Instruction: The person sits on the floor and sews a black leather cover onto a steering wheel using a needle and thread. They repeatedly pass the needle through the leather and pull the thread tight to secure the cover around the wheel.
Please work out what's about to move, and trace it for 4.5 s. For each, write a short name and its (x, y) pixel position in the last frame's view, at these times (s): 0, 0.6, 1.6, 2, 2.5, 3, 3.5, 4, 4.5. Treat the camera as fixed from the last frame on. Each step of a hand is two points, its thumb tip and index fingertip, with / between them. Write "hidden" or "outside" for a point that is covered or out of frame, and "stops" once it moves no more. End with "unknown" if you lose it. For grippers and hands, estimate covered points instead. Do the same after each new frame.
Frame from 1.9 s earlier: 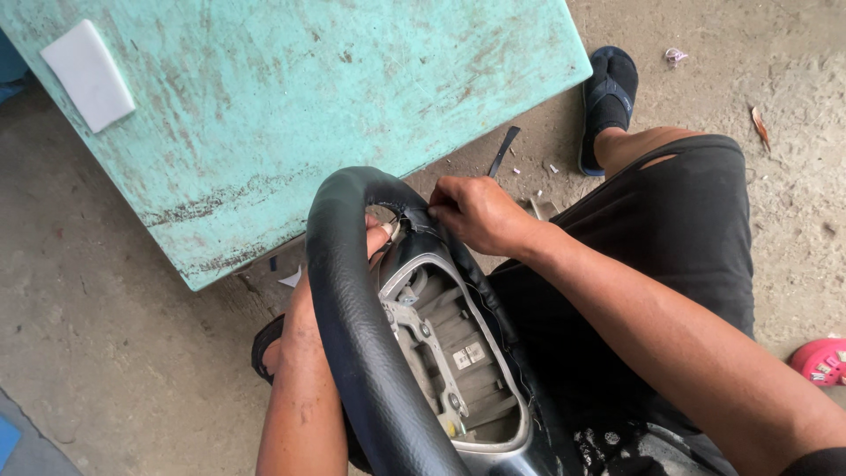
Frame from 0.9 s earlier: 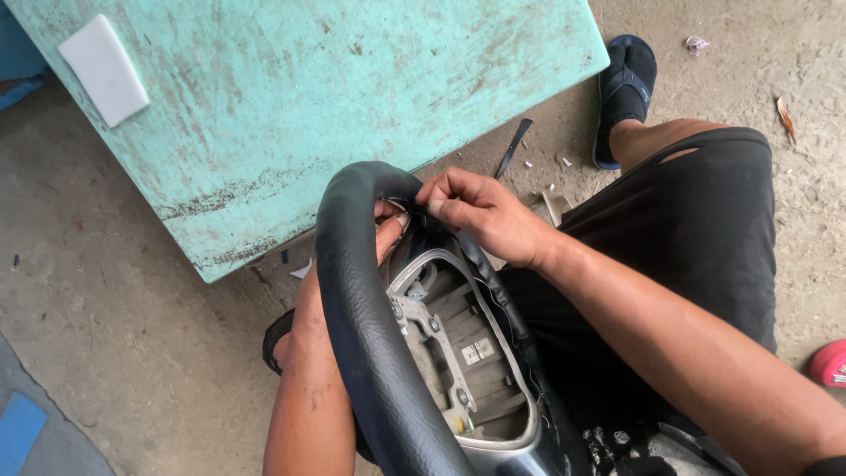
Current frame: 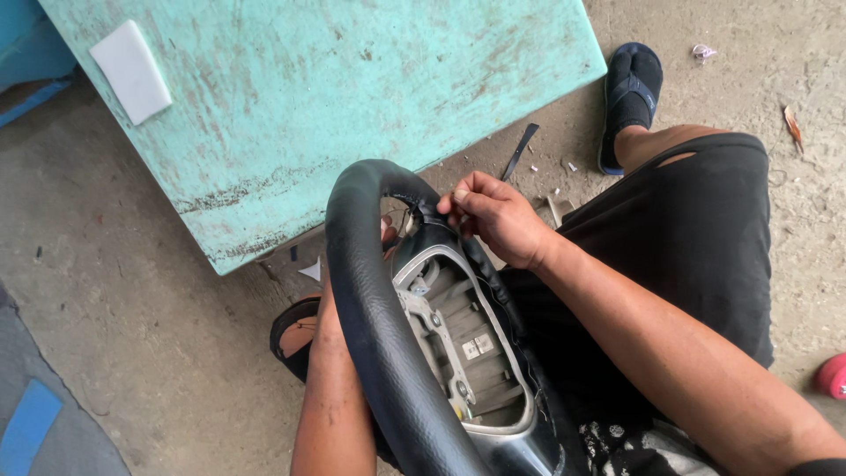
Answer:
steering wheel with black leather cover: (430, 331) (428, 331) (432, 328) (433, 329) (429, 327) (415, 331) (411, 331) (432, 326) (443, 332)
curved sewing needle: hidden hidden hidden hidden (271, 263) (300, 217) (372, 219) (547, 190) (521, 181)
black thread: (406, 225) (404, 224) (410, 223) (415, 220) (393, 217) (297, 192) (374, 218) (493, 245) (492, 227)
left hand: (383, 216)/(384, 213) (278, 345)/(287, 340) (324, 293)/(327, 284) (407, 215)/(408, 214) (268, 258)/(280, 267) (267, 207)/(288, 214) (293, 218)/(331, 220) (374, 206)/(384, 202) (413, 222)/(411, 218)
right hand: (446, 183)/(443, 189) (448, 192)/(436, 190) (463, 176)/(464, 172) (462, 174)/(462, 169) (456, 193)/(455, 186) (384, 236)/(370, 231) (390, 220)/(381, 215) (558, 195)/(553, 182) (531, 185)/(526, 184)

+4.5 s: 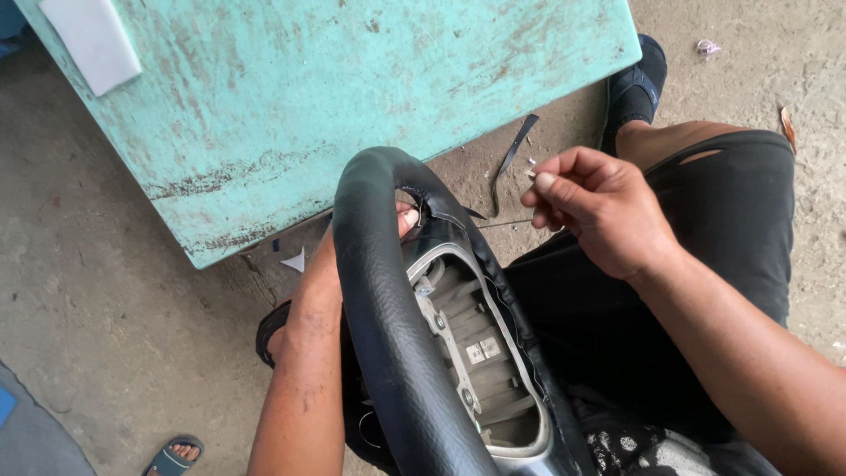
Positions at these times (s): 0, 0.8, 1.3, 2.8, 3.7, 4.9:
curved sewing needle: (533, 175) (437, 211) (429, 225) (440, 221) stops
black thread: (500, 223) (419, 211) stops
right hand: (544, 179)/(538, 179) (468, 235)/(465, 226) (460, 241)/(459, 235) (459, 233)/(454, 225) (461, 230)/(454, 224) (471, 235)/(460, 226)

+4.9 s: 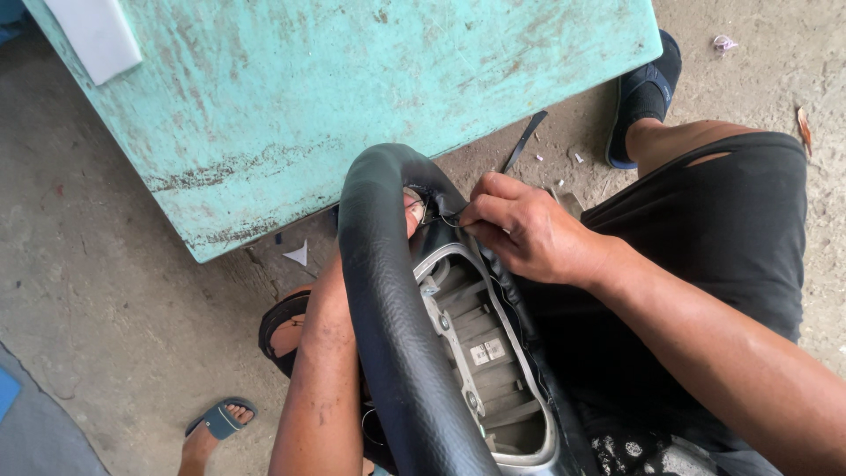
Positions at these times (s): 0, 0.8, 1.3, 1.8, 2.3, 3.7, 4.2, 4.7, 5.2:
steering wheel with black leather cover: (444, 328) (455, 323) (449, 323) (430, 322) (426, 325) (427, 331) (430, 324) (441, 328) (440, 327)
curved sewing needle: (447, 219) (447, 211) (435, 207) (425, 204) (416, 201) hidden hidden hidden hidden
black thread: (422, 209) hidden hidden hidden hidden (495, 171) (608, 180) (469, 198) (464, 166)
left hand: (425, 202)/(418, 206) (423, 202)/(416, 206) (409, 198)/(413, 199) (404, 184)/(411, 187) (411, 200)/(408, 199) (336, 183)/(366, 181) (398, 197)/(400, 184) (387, 235)/(395, 213) (370, 214)/(397, 192)
right hand: (477, 234)/(467, 225) (465, 231)/(470, 226) (448, 212)/(449, 208) (423, 209)/(423, 194) (474, 187)/(467, 166) (568, 130)/(587, 132) (819, 153)/outside (484, 208)/(490, 206) (510, 151)/(507, 183)

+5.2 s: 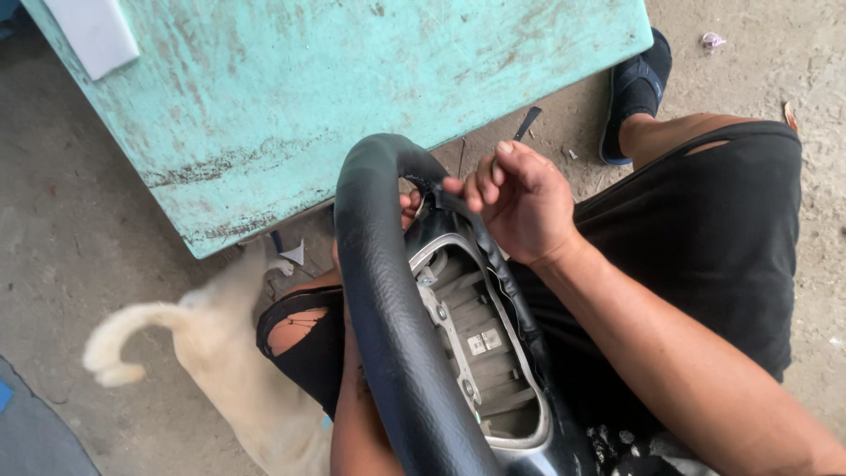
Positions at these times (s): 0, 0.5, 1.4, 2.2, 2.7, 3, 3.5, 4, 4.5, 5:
steering wheel with black leather cover: (439, 320) (443, 323) (435, 319) (423, 323) (418, 322) (432, 318) stops
black thread: (461, 159) (455, 200) (420, 203) (419, 204) (416, 206) (419, 204) (416, 205) (414, 206) (411, 207) (545, 208)
left hand: (368, 208)/(395, 186) (384, 203)/(402, 185) (414, 180)/(414, 163) (400, 186)/(400, 206) (402, 185)/(400, 195) (405, 185)/(407, 195) (413, 202)/(409, 202) (404, 206)/(408, 197) (396, 227)/(401, 217) (289, 331)/(288, 329)
right hand: (506, 144)/(503, 175) (501, 124)/(515, 160) (448, 197)/(470, 198) (422, 188)/(447, 211) (422, 189)/(452, 211) (427, 188)/(451, 211) (435, 187)/(450, 200) (448, 189)/(439, 184) (465, 183)/(462, 178) (660, 232)/(652, 233)

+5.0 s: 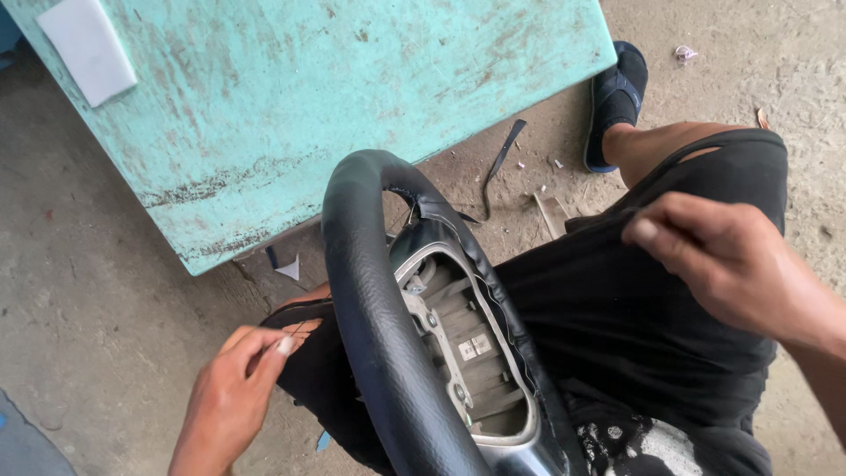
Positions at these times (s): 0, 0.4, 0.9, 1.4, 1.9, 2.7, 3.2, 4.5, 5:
steering wheel with black leather cover: (428, 325) (428, 325) (428, 325) (423, 326) (436, 341) (576, 269) (627, 227) (615, 233) (614, 234)
curved sewing needle: hidden (730, 249) (728, 263) (719, 245) (708, 219) hidden hidden (471, 156) (470, 157)
black thread: (529, 216) (572, 222) (583, 234) (573, 225) (547, 192) (795, 100) (824, 86) hidden hidden
left hand: (284, 345)/(284, 342) (290, 411)/(295, 400) (270, 361)/(266, 348) (295, 132)/(384, 176) (267, 171)/(361, 206) (370, 125)/(405, 76) (440, 177)/(445, 163) (420, 188)/(434, 162) (423, 194)/(436, 167)
right hand: (639, 235)/(632, 237) (734, 260)/(731, 245) (738, 267)/(737, 259) (724, 255)/(729, 250) (689, 249)/(690, 239) outside outside (484, 153)/(493, 162) (482, 145)/(482, 154)

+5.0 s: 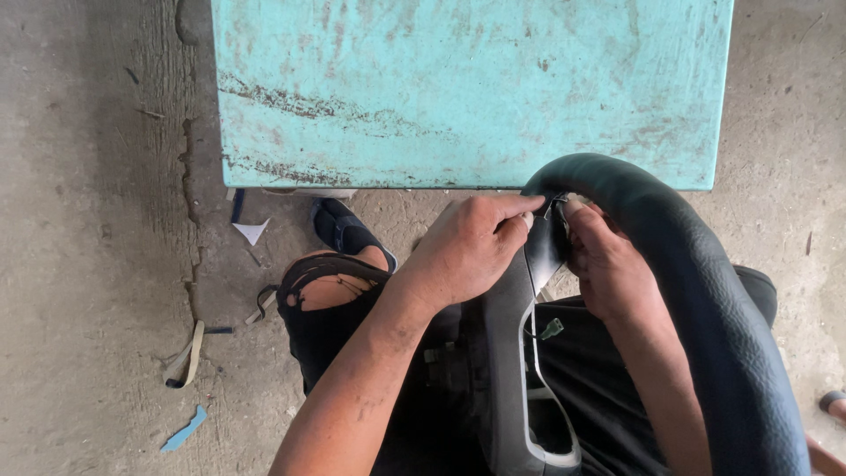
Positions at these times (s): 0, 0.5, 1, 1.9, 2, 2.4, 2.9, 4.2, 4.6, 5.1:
steering wheel with black leather cover: (611, 324) (609, 320) (610, 323) (604, 323) (604, 324) (604, 325) (602, 327) (594, 323) (513, 332) (425, 316)
curved sewing needle: (555, 206) (557, 202) (551, 206) (550, 204) (550, 204) (545, 206) hidden (526, 177) hidden hidden
left hand: (529, 216)/(541, 200) (520, 223)/(541, 213) (500, 201)/(527, 198) (498, 204)/(525, 200) (499, 206)/(525, 201) (507, 210)/(530, 208) (502, 203)/(525, 195) (524, 198)/(510, 198) (487, 199)/(465, 206) (402, 201)/(410, 200)
right hand: (573, 201)/(566, 209) (570, 209)/(568, 221) (567, 209)/(566, 225) (564, 210)/(561, 225) (564, 209)/(562, 228) (561, 209)/(559, 229) (549, 209)/(549, 218) (594, 236)/(600, 225) (583, 254)/(577, 253) (542, 259)/(541, 254)

